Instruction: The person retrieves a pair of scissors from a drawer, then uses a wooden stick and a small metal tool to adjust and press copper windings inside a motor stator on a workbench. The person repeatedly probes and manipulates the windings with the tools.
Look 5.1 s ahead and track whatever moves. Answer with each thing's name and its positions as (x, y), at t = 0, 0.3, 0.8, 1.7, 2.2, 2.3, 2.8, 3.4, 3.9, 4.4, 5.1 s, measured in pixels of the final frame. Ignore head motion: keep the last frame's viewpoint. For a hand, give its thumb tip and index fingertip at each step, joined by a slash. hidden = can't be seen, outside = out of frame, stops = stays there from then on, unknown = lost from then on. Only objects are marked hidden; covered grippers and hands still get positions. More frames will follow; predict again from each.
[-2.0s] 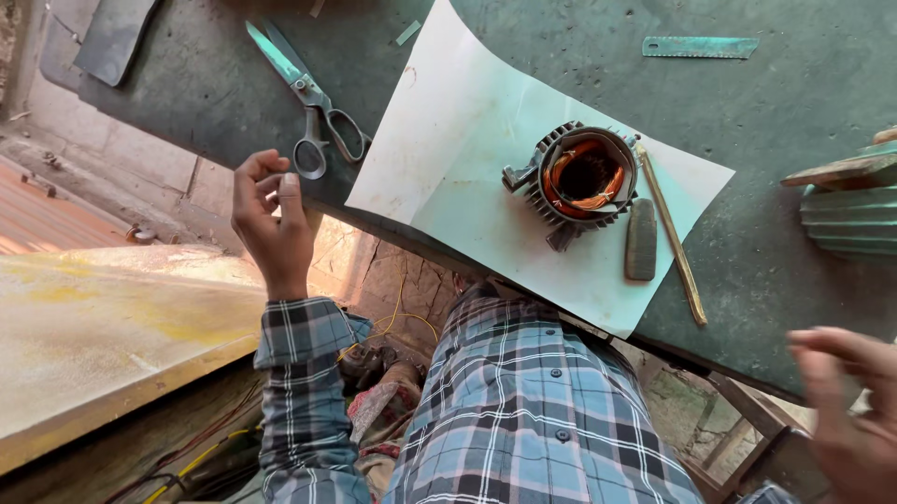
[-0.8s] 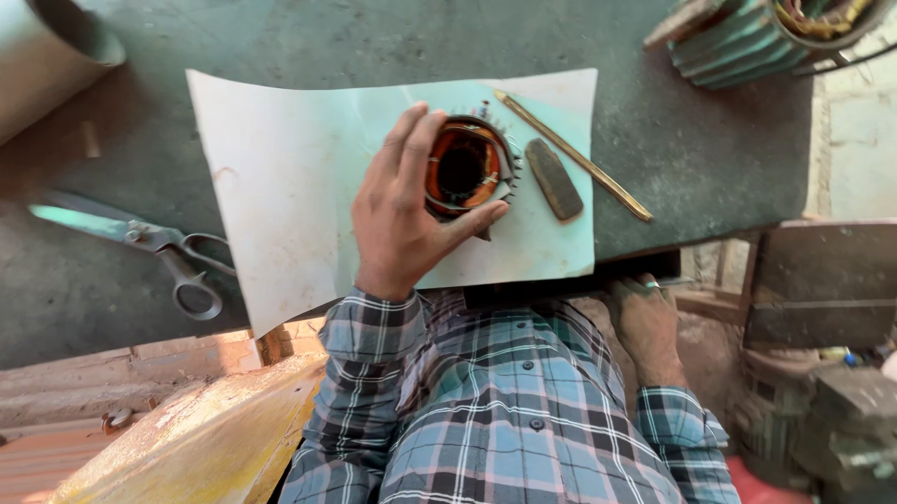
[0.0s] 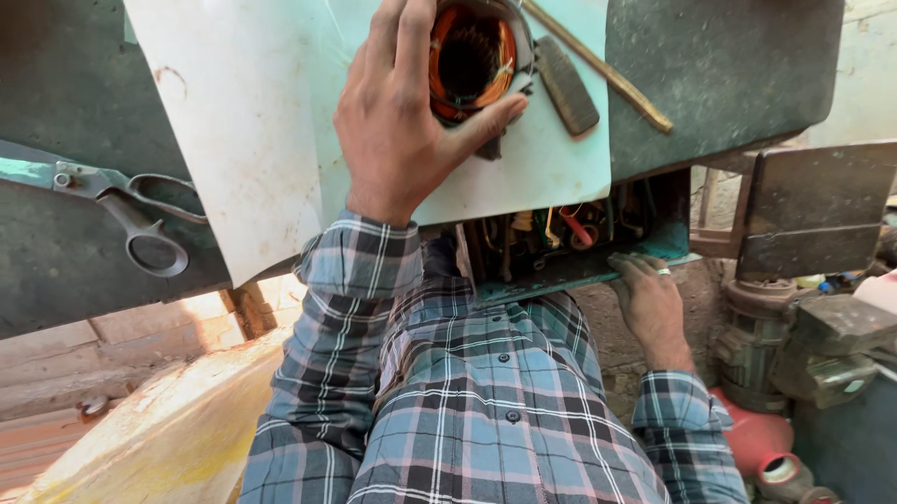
small motor stator with copper windings: (472, 59) (478, 94) (484, 106) (457, 69) (436, 49) (436, 45) (438, 11) outside stops
large dark scissors: hidden hidden hidden (567, 243) (583, 241) (608, 238) (716, 272) (768, 194) (491, 19) (660, 151) outside
left hand: (516, 99)/outside (515, 110)/(437, 11) (515, 115)/(439, 20) (509, 96)/outside (492, 85)/outside (493, 81)/outside (495, 62)/outside (503, 45)/outside (616, 116)/(654, 20) (681, 192)/(644, 107) outside
right hand: (607, 278)/(610, 256) (610, 280)/(616, 259) (513, 263)/(517, 228) (565, 232)/(569, 243) (601, 219)/(590, 222) (643, 223)/(628, 221) (823, 301)/(812, 334) outside (596, 269)/(621, 217) (538, 231)/(550, 204) (635, 78)/(624, 49)

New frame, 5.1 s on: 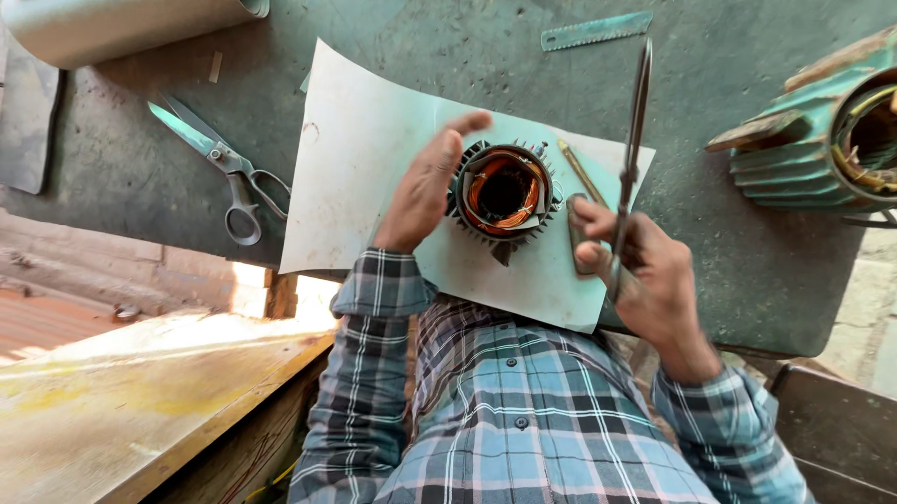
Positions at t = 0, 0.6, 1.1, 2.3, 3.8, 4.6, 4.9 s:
small motor stator with copper windings: (502, 193) (496, 178) (505, 182) (522, 195) (504, 204) (520, 212) (520, 212)
large dark scissors: (628, 179) (600, 76) (533, 95) (696, 178) (685, 218) stops
metal tool drawer: hidden hidden hidden hidden (631, 344) (558, 363) (564, 365)
left hand: (446, 136)/(475, 120) (502, 138)/(495, 131) (508, 133)/(488, 131) (477, 205)/(470, 141) (424, 221)/(460, 182) (357, 337)/(369, 323) (417, 355)/(427, 349)
right hand: (580, 256)/(587, 233) (541, 145)/(568, 140) (524, 138)/(539, 123) (669, 229)/(690, 223) (602, 347)/(620, 333) (579, 438)/(581, 424) (580, 445)/(585, 430)

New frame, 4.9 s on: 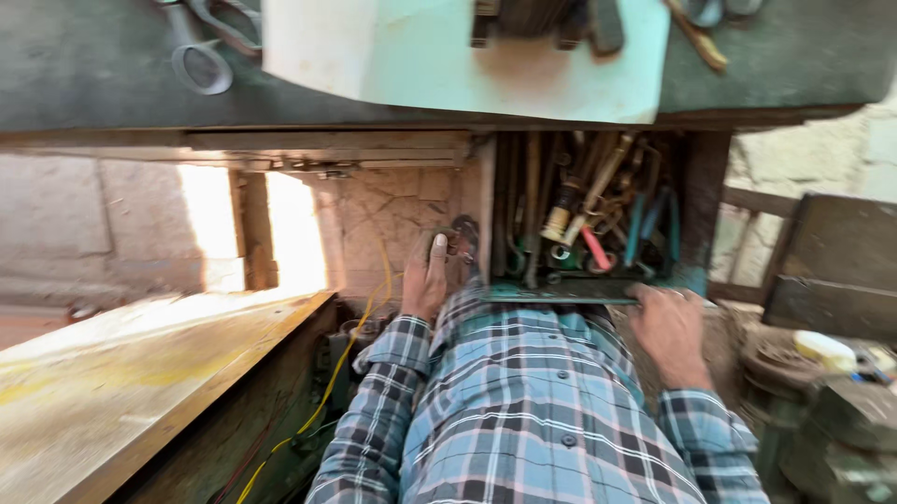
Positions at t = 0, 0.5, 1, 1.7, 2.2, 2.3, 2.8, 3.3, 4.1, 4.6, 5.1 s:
long metal rod: hidden hidden hidden hidden hidden hidden hidden hidden (486, 280) outside outside
left hand: (438, 240)/(447, 238) (486, 252)/(469, 238) (509, 253)/(476, 236) (497, 237)/(482, 239) (497, 237)/(484, 244) (496, 235)/(483, 246) (487, 238)/(478, 247) (494, 255)/(486, 245) (496, 346)/(486, 348) outside outside
right hand: (629, 304)/(630, 290) (634, 309)/(642, 288) (638, 218)/(700, 190) (625, 257)/(657, 211) (557, 251)/(575, 197) (561, 240)/(574, 192) (555, 215)/(578, 176) (644, 171)/(680, 159) (662, 181)/(661, 141) (666, 164)/(662, 124) (684, 157)/(668, 116)

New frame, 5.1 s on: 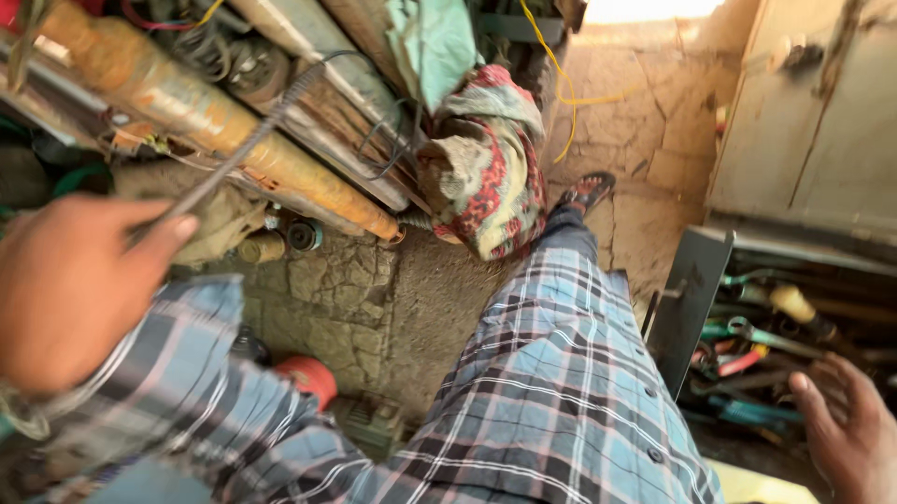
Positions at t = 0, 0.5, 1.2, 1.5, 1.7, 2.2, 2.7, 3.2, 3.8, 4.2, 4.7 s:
long metal rod: (231, 157) (383, 194) hidden hidden hidden hidden hidden hidden hidden hidden hidden
left hand: (200, 222)/(187, 212) (372, 194)/(359, 185) (413, 110)/(399, 101) (452, 227)/(439, 226) (505, 231)/(488, 227) (686, 189)/(675, 175) (710, 153)/(708, 141) (665, 159)/(668, 126) (659, 182)/(650, 137) (663, 223)/(651, 151) (633, 234)/(648, 203)
right hand: (797, 380)/(827, 363) (837, 431)/outside (854, 433)/outside (808, 376)/(841, 359) (783, 347)/(811, 326) (730, 203)/(760, 188) (705, 219)/(755, 196) (721, 164)/(766, 132) (671, 134)/(699, 122) (661, 162)/(691, 162) (649, 225)/(672, 199)

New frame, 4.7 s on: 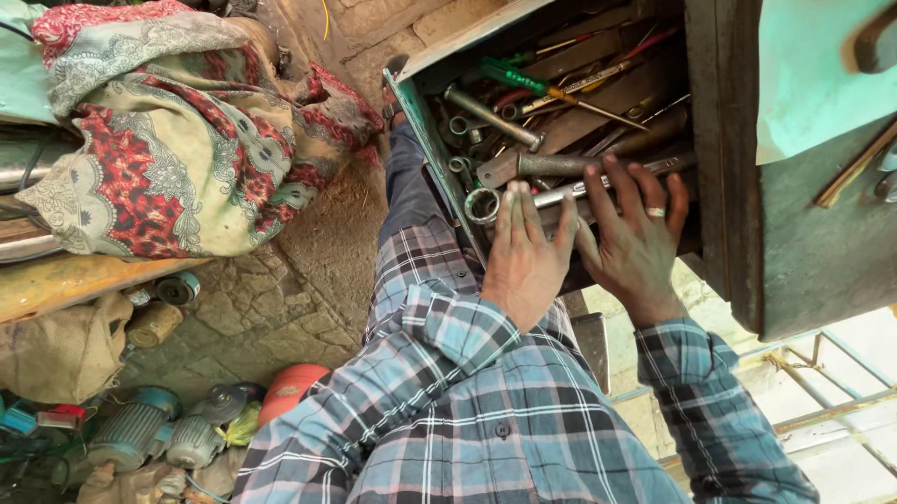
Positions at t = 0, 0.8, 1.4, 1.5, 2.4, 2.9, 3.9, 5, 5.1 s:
green-handled screwdriver: (533, 85) (531, 88) (528, 85) (531, 85) (536, 128) (560, 157) (581, 188) (592, 192) (592, 190)
left hand: (557, 241)/(564, 191) (555, 249)/(553, 230) (532, 139)/(538, 77) (536, 141)/(538, 75) (532, 180)/(545, 121) (550, 205)/(560, 140) (567, 239)/(563, 168) (569, 228)/(557, 174) (569, 228)/(557, 176)
right hand: (572, 220)/(591, 172) (523, 146)/(553, 86) (534, 140)/(561, 90) (536, 139)/(566, 90) (537, 149)/(575, 139) (552, 178)/(570, 147) (552, 197)/(577, 141) (546, 121)/(616, 42) (549, 126)/(623, 58)

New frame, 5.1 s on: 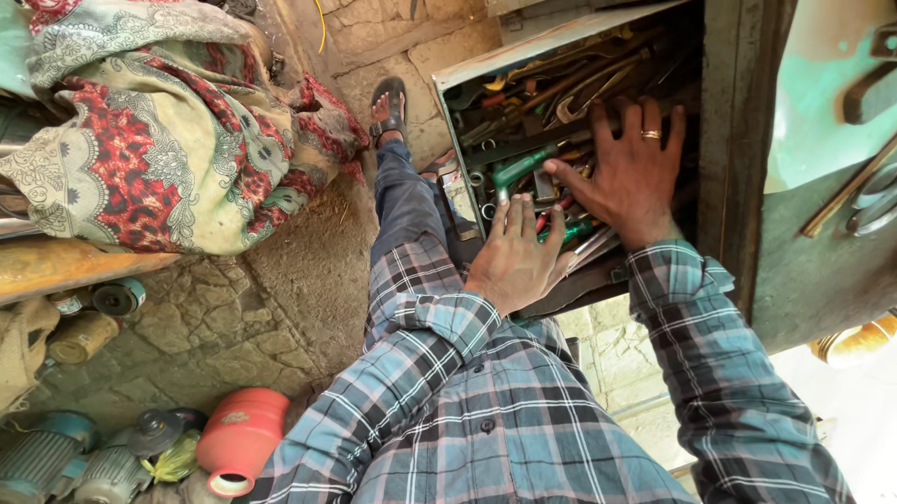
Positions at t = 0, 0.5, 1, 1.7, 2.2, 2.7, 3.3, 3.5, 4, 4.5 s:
flat steel ruler: hidden hidden hidden (541, 152) (543, 152) (548, 140) (550, 119) stops
green-handled screwdriver: (572, 231) (582, 232) (584, 227) (583, 228) (583, 227) (582, 218) (578, 211) (577, 214) (578, 206) (577, 202)
left hand: (570, 258)/(554, 211) (576, 258)/(561, 208) (575, 254)/(561, 204) (576, 251)/(560, 204) (576, 250)/(558, 202) (574, 242)/(557, 196) (579, 234)/(560, 188) (568, 236)/(552, 200) (568, 232)/(553, 198) (572, 224)/(554, 192)
right hand: (545, 165)/(602, 108) (574, 110)/(633, 31) (575, 105)/(620, 58) (584, 132)/(599, 104) (582, 128)/(596, 103) (580, 129)/(594, 105) (558, 92)/(551, 48) (573, 122)/(568, 83) (545, 64)/(575, 50) (541, 67)/(562, 31)

